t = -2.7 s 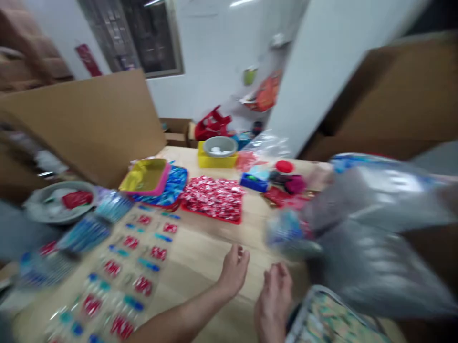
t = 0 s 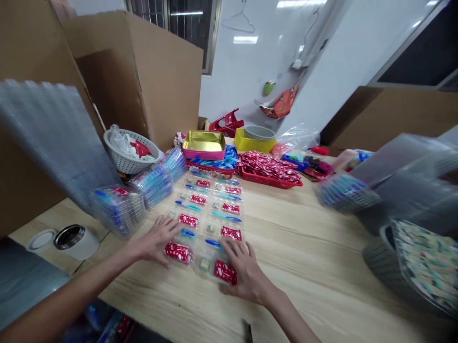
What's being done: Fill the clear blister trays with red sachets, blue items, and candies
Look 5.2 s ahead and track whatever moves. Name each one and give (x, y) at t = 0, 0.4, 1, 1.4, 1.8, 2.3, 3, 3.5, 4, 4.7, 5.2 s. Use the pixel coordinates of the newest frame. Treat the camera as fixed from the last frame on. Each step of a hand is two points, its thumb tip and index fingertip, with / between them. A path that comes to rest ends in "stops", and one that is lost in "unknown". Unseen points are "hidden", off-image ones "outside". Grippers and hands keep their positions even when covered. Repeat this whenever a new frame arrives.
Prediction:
filled blister tray: (176, 246) (179, 269) (175, 261) stops
filled blister tray: (218, 264) (229, 290) (228, 280) (228, 280) (228, 280) (228, 280) (228, 280) (228, 280) (228, 280) (232, 281) (243, 245)
filled blister tray: (176, 252) (180, 273) hidden hidden hidden hidden hidden hidden hidden hidden hidden
filled blister tray: (218, 269) (230, 291) hidden hidden hidden hidden hidden hidden hidden hidden hidden
filled blister tray: (184, 215) (184, 215) (187, 222) (194, 202) (199, 196) (194, 218) (194, 218) hidden hidden hidden hidden
filled blister tray: (225, 228) (225, 228) (223, 232) (228, 211) (225, 205) (236, 234) (236, 234) hidden hidden hidden hidden
filled blister tray: (200, 181) (200, 181) (200, 181) (200, 181) (200, 181) (202, 181) (204, 184) (196, 219) (190, 218) (182, 219) (182, 219)
filled blister tray: (228, 188) (228, 188) (228, 188) (228, 188) (228, 188) (229, 186) (239, 196) (230, 230) (229, 229) (238, 231) (238, 231)
left hand: (170, 268)/(185, 229) (174, 302)/(192, 246) (186, 237)/(195, 210) (190, 214)/(201, 190) (198, 208)/(206, 186) (201, 190)/(204, 174) (203, 195)/(207, 175) (193, 236)/(204, 204) (181, 235)/(193, 203) (229, 334)/(209, 283) (238, 260)/(218, 238)
right hand: (225, 291)/(218, 241) (231, 302)/(223, 249) (226, 252)/(220, 215) (231, 225)/(227, 194) (229, 218)/(224, 191) (231, 199)/(232, 177) (241, 207)/(238, 182) (238, 250)/(228, 212) (233, 246)/(231, 212) (257, 297)/(255, 291) (270, 254)/(263, 248)

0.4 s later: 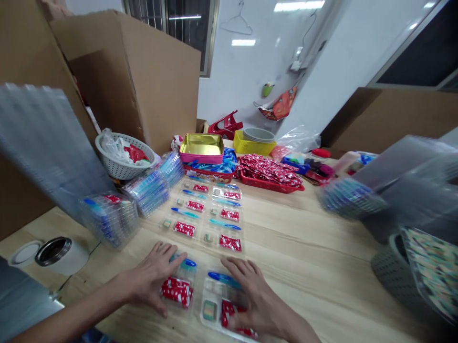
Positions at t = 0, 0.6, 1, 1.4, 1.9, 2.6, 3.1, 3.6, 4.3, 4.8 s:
filled blister tray: (174, 284) (169, 274) stops
filled blister tray: (228, 307) (227, 294) (227, 294) (227, 294) (227, 294) (227, 294) (227, 294) (227, 294) (231, 297) (242, 258)
filled blister tray: (180, 224) (183, 231) (191, 209) (196, 202) (191, 226) (191, 226) hidden hidden hidden hidden
filled blister tray: (225, 237) (221, 242) (227, 218) (224, 212) (235, 243) (235, 243) hidden hidden hidden hidden
filled blister tray: (198, 186) (198, 186) (198, 186) (198, 186) (200, 186) (201, 190) (192, 228) (186, 226) (177, 229) (177, 229)
filled blister tray: (227, 191) (227, 191) (227, 191) (227, 191) (228, 191) (238, 202) (228, 239) (228, 239) (237, 243) (237, 243)
left hand: (166, 326)/(187, 259) (181, 248)/(191, 218) (186, 223)/(198, 197) (194, 215)/(204, 192) (198, 195)/(202, 179) (200, 202)/(205, 180) (188, 247)/(201, 211) (176, 245)/(189, 210) outside/(205, 302) (236, 279)/(215, 251)
right hand: (229, 326)/(221, 262) (224, 265)/(217, 224) (230, 234)/(225, 201) (227, 226)/(222, 197) (230, 205)/(230, 182) (240, 215)/(237, 188) (236, 263)/(226, 221) (231, 259)/(229, 220) (258, 318)/(255, 310) (271, 271)/(263, 262)

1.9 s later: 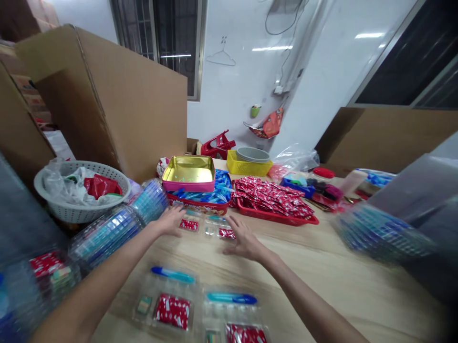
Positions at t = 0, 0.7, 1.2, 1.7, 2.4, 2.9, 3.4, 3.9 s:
filled blister tray: (186, 222) (185, 232) (168, 301) (158, 300) (137, 318) stops
filled blister tray: (221, 229) (234, 248) (224, 321) (222, 326) outside outside hidden hidden
left hand: (182, 238)/(188, 213) (181, 254)/(190, 218) outside/(181, 271) outside/(164, 270) unknown
right hand: (224, 254)/(223, 218) (239, 274)/(232, 229) outside/(218, 287) outside/(222, 290) outside outside outside/(273, 327) outside

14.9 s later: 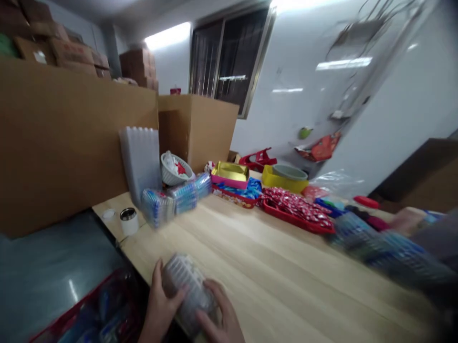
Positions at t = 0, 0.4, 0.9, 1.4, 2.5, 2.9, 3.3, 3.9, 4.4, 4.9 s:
stack of empty clear blister trays: (188, 291) (196, 282) (202, 273) (203, 277) (193, 271) (192, 273) (190, 275) (187, 277) (184, 279) (172, 277)
empty clear blister tray: hidden hidden hidden hidden hidden hidden hidden (210, 241) (211, 230) (211, 230)
left hand: (182, 282)/(162, 261) (193, 275)/(200, 256) (214, 299)/(217, 268) (212, 316)/(215, 265) (195, 275)/(208, 265) (197, 307)/(205, 266) (190, 306)/(203, 267) (187, 302)/(201, 265) (184, 312)/(198, 270) (173, 310)/(187, 268)
right hand: (198, 313)/(204, 287) (213, 289)/(216, 290) (226, 279)/(226, 287) (226, 265)/(223, 275) (226, 247)/(229, 253) (215, 272)/(220, 282) (212, 273)/(215, 279) (227, 239)/(230, 244) (206, 279)/(210, 290) (195, 273)/(199, 281)

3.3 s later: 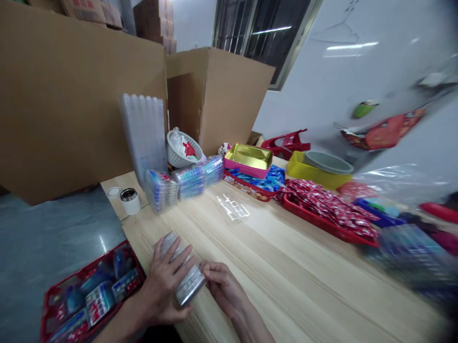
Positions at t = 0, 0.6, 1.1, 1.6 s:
stack of empty clear blister trays: (180, 269) (178, 269) (174, 271) (161, 268)
empty clear blister tray: hidden (210, 233) (212, 222) (212, 222)
left hand: (178, 297)/(196, 262) (176, 293)/(194, 260) (171, 302)/(191, 264) (160, 299)/(179, 260)
right hand: (204, 273)/(208, 279) (230, 233)/(233, 238) (196, 279)/(200, 289) (185, 269)/(189, 276)

